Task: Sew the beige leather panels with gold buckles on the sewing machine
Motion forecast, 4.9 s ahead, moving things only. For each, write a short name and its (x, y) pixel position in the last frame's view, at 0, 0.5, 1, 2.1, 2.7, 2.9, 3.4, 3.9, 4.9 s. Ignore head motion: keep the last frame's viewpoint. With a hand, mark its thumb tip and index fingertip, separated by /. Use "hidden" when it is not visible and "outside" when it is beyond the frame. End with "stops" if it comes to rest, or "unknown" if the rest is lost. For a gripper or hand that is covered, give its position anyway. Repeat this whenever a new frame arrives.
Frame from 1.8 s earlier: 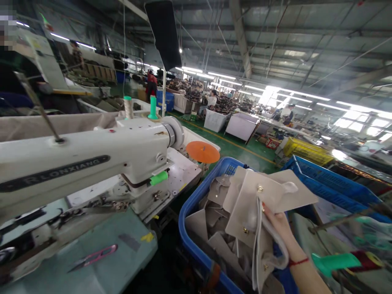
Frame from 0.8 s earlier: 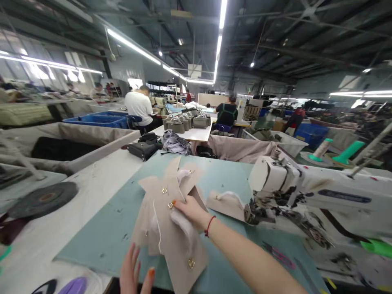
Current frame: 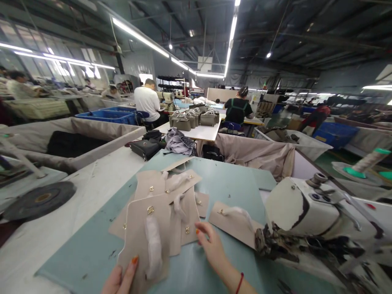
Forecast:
beige leather panel with gold buckles: (147, 241) (232, 286) (249, 245) (247, 232) (250, 231) (248, 231) (248, 229) (246, 228) (242, 237)
left hand: (140, 258)/(131, 277) outside/(222, 283) (239, 248)/(238, 245) (242, 230)/(244, 232) (248, 242)/(242, 255) (246, 242)/(241, 255) (245, 239)/(241, 252) (245, 236)/(239, 247) (260, 261)/(254, 289)
right hand: (197, 230)/(194, 225) outside (274, 281)/outside (266, 255)/(259, 273) (266, 252)/(256, 269) (265, 252)/(254, 270) (263, 248)/(254, 264) (259, 244)/(250, 257) (264, 252)/(265, 273)

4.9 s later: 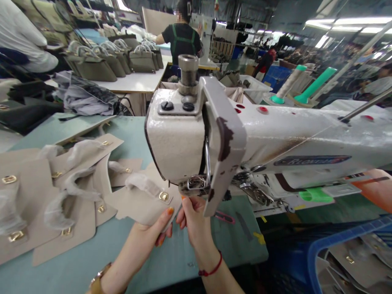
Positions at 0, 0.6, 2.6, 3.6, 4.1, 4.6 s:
beige leather panel with gold buckles: (146, 196) (157, 219) (151, 227) (155, 223) (132, 219) (132, 214)
beige leather panel with gold buckles: hidden (154, 176) (161, 57) hidden hidden hidden
left hand: (173, 209)/(169, 233) (189, 216)/(194, 236) (128, 180)/(131, 185) (173, 206)/(173, 194) (175, 212)/(180, 195) (177, 208)/(180, 195)
right hand: (184, 197)/(181, 216) (190, 194)/(194, 212) (230, 218)/(227, 212) (183, 207)/(176, 209) (189, 206)/(183, 219) (187, 204)/(183, 216)

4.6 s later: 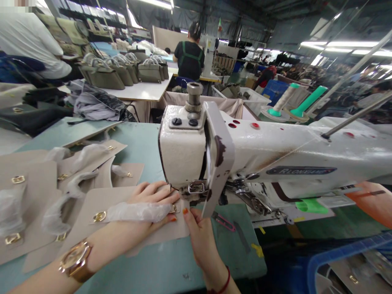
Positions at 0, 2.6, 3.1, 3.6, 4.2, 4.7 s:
beige leather panel with gold buckles: (135, 216) (137, 206) (139, 197) (150, 193) (148, 201) (147, 201)
right hand: (185, 210)/(181, 222) (185, 211)/(178, 224) (187, 201)/(177, 213) (185, 198)/(180, 218) (186, 202)/(181, 216) (187, 202)/(182, 213)

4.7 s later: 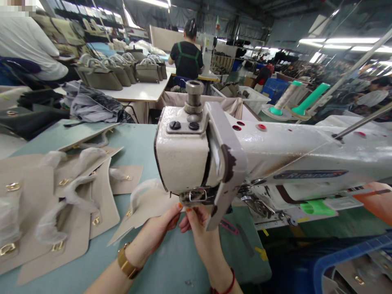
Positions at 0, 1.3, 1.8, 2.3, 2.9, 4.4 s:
beige leather panel with gold buckles: (146, 208) (150, 234) (148, 230) (152, 254) (176, 254) (175, 250)
left hand: (179, 204)/(178, 219) (184, 218)/(185, 224) unknown
right hand: (188, 206)/(183, 218) (193, 215)/(187, 215) (176, 206)/(169, 215) (179, 209)/(180, 226) (188, 226)/(188, 241) (188, 219)/(193, 235)

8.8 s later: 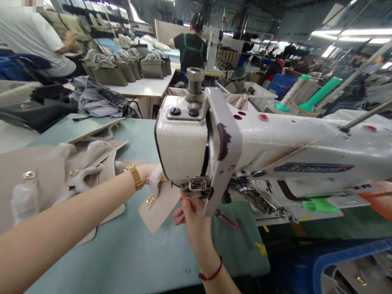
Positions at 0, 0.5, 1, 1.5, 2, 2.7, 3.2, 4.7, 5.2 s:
beige leather panel with gold buckles: (160, 200) (164, 205) (168, 211) (172, 218) (172, 217) (173, 213) (175, 209) (179, 211) (175, 210)
right hand: (185, 197)/(177, 208) (184, 205)/(175, 207) (193, 214)/(185, 216) (188, 209)/(181, 223) (188, 203)/(185, 219) (188, 198)/(189, 213) (191, 201)/(190, 211) (199, 197)/(196, 199) (194, 201)/(190, 202)

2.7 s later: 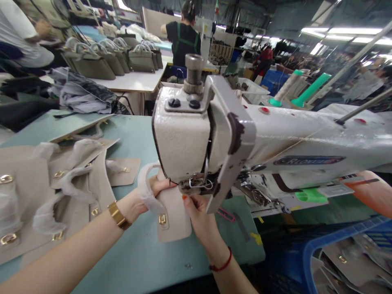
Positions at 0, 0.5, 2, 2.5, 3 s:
beige leather panel with gold buckles: (171, 211) (174, 207) (177, 209) (173, 208) (170, 202)
left hand: (179, 182)/(180, 180) (178, 186)/(182, 178) (183, 192)/(179, 184) (180, 186)/(180, 177) unknown
right hand: (186, 195)/(187, 209) (189, 197)/(188, 208) (198, 194)/(194, 195) (192, 197)/(188, 199) (185, 204)/(183, 213)

